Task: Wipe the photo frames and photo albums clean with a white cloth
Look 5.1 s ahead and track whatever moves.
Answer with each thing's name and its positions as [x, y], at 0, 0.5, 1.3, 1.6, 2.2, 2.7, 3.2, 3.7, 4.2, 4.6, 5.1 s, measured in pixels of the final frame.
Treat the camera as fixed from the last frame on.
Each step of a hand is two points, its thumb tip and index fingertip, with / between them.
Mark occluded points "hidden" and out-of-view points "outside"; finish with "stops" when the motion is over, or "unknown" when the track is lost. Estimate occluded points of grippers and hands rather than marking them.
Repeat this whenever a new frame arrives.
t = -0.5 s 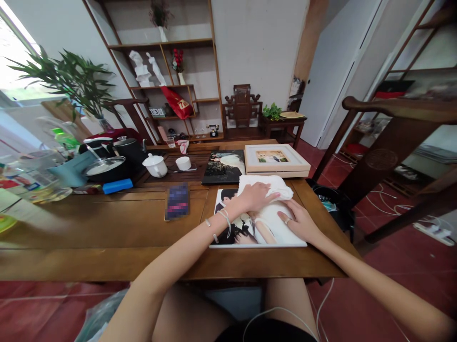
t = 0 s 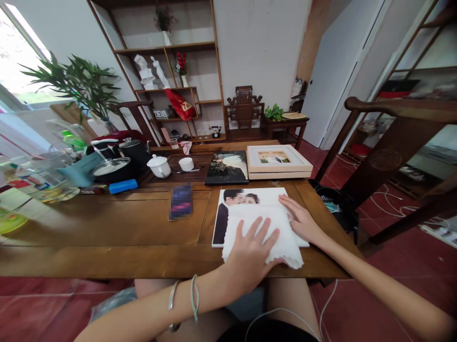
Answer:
white cloth: [261, 235] [253, 193] [258, 239] [254, 209] [254, 220] [248, 207] [244, 202] [248, 229] [241, 191] [239, 240] [233, 196]
left hand: [284, 257]/[280, 230] [267, 207]/[268, 189] [279, 269]/[283, 237] [272, 227]/[273, 204] [272, 243]/[275, 220] [266, 226]/[269, 204] [261, 219]/[262, 200] [267, 255]/[270, 227] [255, 203]/[257, 189] [257, 266]/[262, 235] [247, 211]/[249, 193]

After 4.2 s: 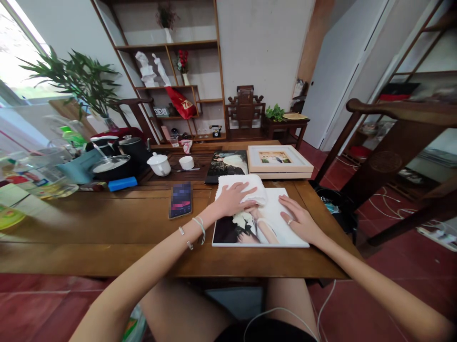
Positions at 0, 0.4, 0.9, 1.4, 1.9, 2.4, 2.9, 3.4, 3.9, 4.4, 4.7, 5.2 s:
white cloth: [241, 191] [239, 240] [233, 196] [232, 201] [242, 233] [244, 192] [258, 245] [254, 195] [267, 247] [258, 203] [258, 192] [254, 222]
left hand: [255, 203]/[257, 189] [257, 266]/[263, 235] [248, 211]/[250, 193] [246, 219]/[250, 201] [258, 261]/[264, 231] [258, 206]/[258, 190] [279, 274]/[279, 239] [268, 210]/[269, 193] [290, 268]/[285, 235] [269, 222]/[273, 202] [267, 209]/[273, 193] [268, 241]/[272, 222]

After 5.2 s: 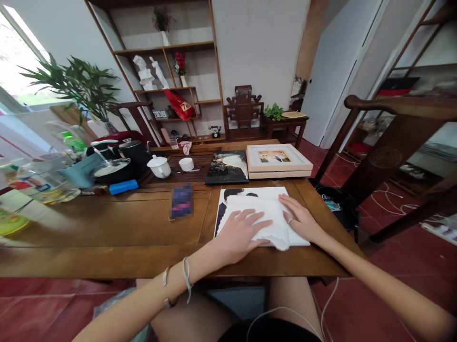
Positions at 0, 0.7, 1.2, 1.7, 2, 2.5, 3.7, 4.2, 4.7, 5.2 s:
white cloth: [254, 221] [271, 188] [261, 226] [256, 197] [256, 197] [258, 243] [252, 240] [224, 234] [221, 230] [214, 233]
white wedding photo panel with yellow stand: [260, 215] [260, 215] [260, 215] [260, 215] [260, 215] [260, 215] [260, 215] [259, 217] [259, 215] [301, 211]
left hand: [269, 240]/[272, 221] [286, 188]/[277, 191] [278, 246]/[278, 226] [269, 211]/[268, 195] [268, 213]/[269, 196] [274, 272]/[277, 239] [252, 262]/[271, 235] [217, 258]/[242, 228] [212, 252]/[239, 225] [295, 270]/[286, 217]
right hand: [283, 212]/[275, 200] [284, 211]/[279, 197] [285, 208]/[278, 196] [283, 212]/[275, 200] [283, 212]/[275, 200] [281, 211]/[275, 200] [282, 212]/[276, 200] [283, 208]/[290, 192] [288, 212]/[287, 197] [339, 201]/[342, 174]

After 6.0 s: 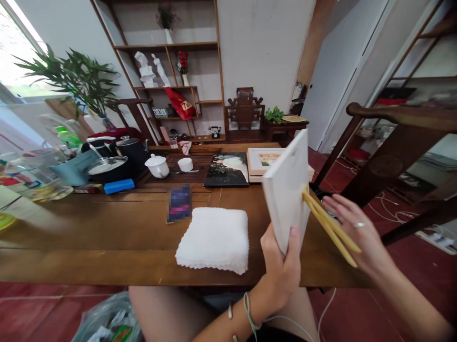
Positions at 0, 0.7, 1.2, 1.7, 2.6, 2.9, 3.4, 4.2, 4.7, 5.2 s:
white cloth: [215, 238] [215, 238] [212, 232] [222, 220] [221, 220] [221, 218] [224, 197] [227, 202] [227, 241] [228, 200]
white wedding photo panel with yellow stand: [290, 198] [280, 218] [302, 227] [268, 225] [260, 222] stops
left hand: [292, 229]/[290, 216] [273, 280]/[266, 251] [204, 254]/[223, 226] [214, 244]/[233, 214] [217, 238]/[235, 215] [218, 238]/[232, 212] [224, 209]/[235, 189] [227, 216]/[242, 198] [224, 267]/[247, 231] [231, 217]/[241, 197]
right hand: [336, 205]/[332, 196] [313, 211]/[308, 207] [331, 216]/[330, 209] [295, 212]/[294, 207] [286, 205]/[290, 208] [279, 211]/[277, 201] [276, 214]/[275, 201] stops

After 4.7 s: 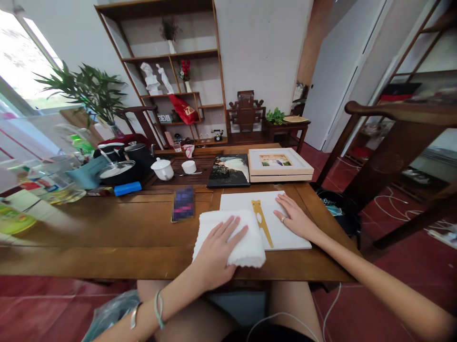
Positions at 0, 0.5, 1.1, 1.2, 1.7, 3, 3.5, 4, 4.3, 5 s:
white cloth: [228, 237] [229, 199] [231, 219] [231, 210] [231, 236] [254, 231] [260, 196] [271, 253] [263, 219] [268, 227]
left hand: [226, 262]/[247, 228] [232, 216]/[242, 196] [233, 240]/[245, 210] [235, 227]/[243, 201] [230, 262]/[247, 225] [254, 256]/[271, 223] [267, 209]/[271, 192] [286, 285]/[288, 242] [277, 238]/[276, 208] [273, 245]/[285, 220]

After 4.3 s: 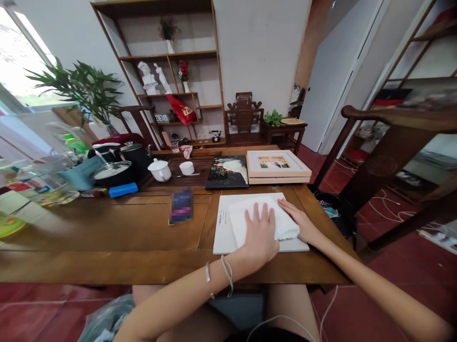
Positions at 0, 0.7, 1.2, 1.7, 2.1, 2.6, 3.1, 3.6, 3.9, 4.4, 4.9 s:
white cloth: [262, 221] [266, 230] [271, 194] [263, 224] [266, 230] [255, 198] [228, 200] [233, 246] [230, 199] [234, 244] [240, 203]
left hand: [276, 241]/[274, 210] [271, 248]/[284, 222] [279, 199]/[281, 197] [269, 239]/[275, 218] [269, 246]/[277, 221] [258, 208]/[267, 193] [229, 214]/[241, 196] [227, 275]/[252, 237] [233, 215]/[244, 194] [231, 269]/[255, 232] [248, 217]/[255, 197]

